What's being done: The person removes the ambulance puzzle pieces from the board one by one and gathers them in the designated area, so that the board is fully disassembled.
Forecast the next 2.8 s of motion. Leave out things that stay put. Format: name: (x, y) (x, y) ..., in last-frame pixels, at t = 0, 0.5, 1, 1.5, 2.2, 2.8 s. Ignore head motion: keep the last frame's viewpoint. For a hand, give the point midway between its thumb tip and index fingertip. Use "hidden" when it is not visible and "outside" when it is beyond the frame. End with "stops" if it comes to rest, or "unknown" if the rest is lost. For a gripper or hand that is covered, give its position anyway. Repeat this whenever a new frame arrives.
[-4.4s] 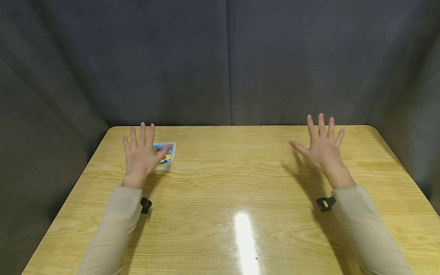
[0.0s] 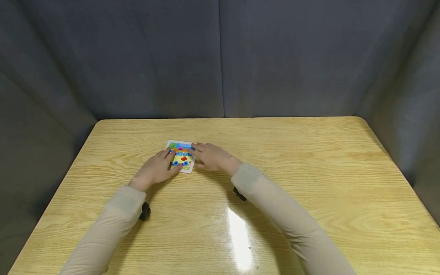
ambulance puzzle board with white frame: hidden (187, 158) (204, 162) (219, 165) (236, 164) (237, 163)

